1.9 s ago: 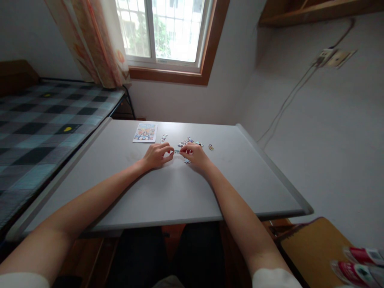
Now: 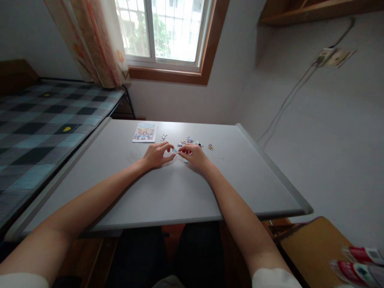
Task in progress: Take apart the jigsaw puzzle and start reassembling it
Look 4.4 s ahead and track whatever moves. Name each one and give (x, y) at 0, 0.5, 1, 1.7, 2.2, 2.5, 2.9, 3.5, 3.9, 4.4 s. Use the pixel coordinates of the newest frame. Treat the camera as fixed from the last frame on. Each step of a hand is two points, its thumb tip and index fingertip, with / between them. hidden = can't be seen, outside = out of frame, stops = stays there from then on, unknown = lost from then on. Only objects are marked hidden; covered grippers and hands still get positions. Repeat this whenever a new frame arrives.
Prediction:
light blue jigsaw piece: (176, 151) (176, 151) (176, 151) (160, 147) stops
left hand: (175, 155)/(173, 150) (175, 156)/(178, 149) (175, 156)/(175, 149) (160, 139)/(156, 135) (162, 144)/(160, 140) (162, 147)/(160, 143) (162, 149)/(161, 142) stops
right hand: (179, 153)/(178, 155) (178, 152)/(178, 156) (178, 152)/(178, 155) (181, 150)/(180, 152) (181, 151)/(180, 152) (181, 150)/(180, 152) (181, 150)/(180, 152) (194, 140)/(191, 142) (199, 141)/(195, 139) (198, 141)/(195, 140)

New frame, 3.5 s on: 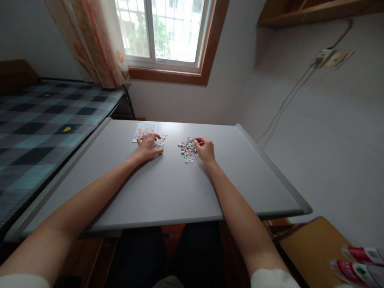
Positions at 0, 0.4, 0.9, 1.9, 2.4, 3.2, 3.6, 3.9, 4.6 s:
left hand: (160, 149)/(159, 140) (161, 148)/(159, 139) (163, 147)/(161, 140) (154, 139)/(154, 149) (153, 138)/(155, 146) (155, 136)/(156, 145) (150, 137)/(156, 148) (152, 140)/(157, 149) (153, 141)/(156, 150)
right hand: (194, 140)/(191, 142) (198, 141)/(195, 139) (198, 141)/(195, 141) (199, 142)/(196, 141) (202, 140)/(199, 139) (202, 144)/(201, 140) (200, 145)/(199, 142) stops

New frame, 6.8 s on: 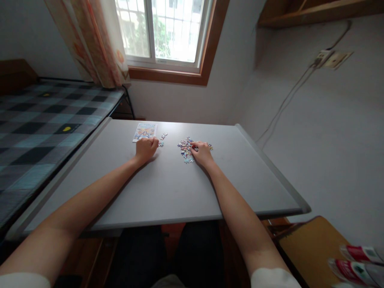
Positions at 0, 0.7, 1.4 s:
small multicolored jigsaw piece: (191, 148) (181, 146) (176, 150)
right hand: (192, 149)/(189, 145) (184, 148)/(180, 141) (178, 152)/(172, 145)

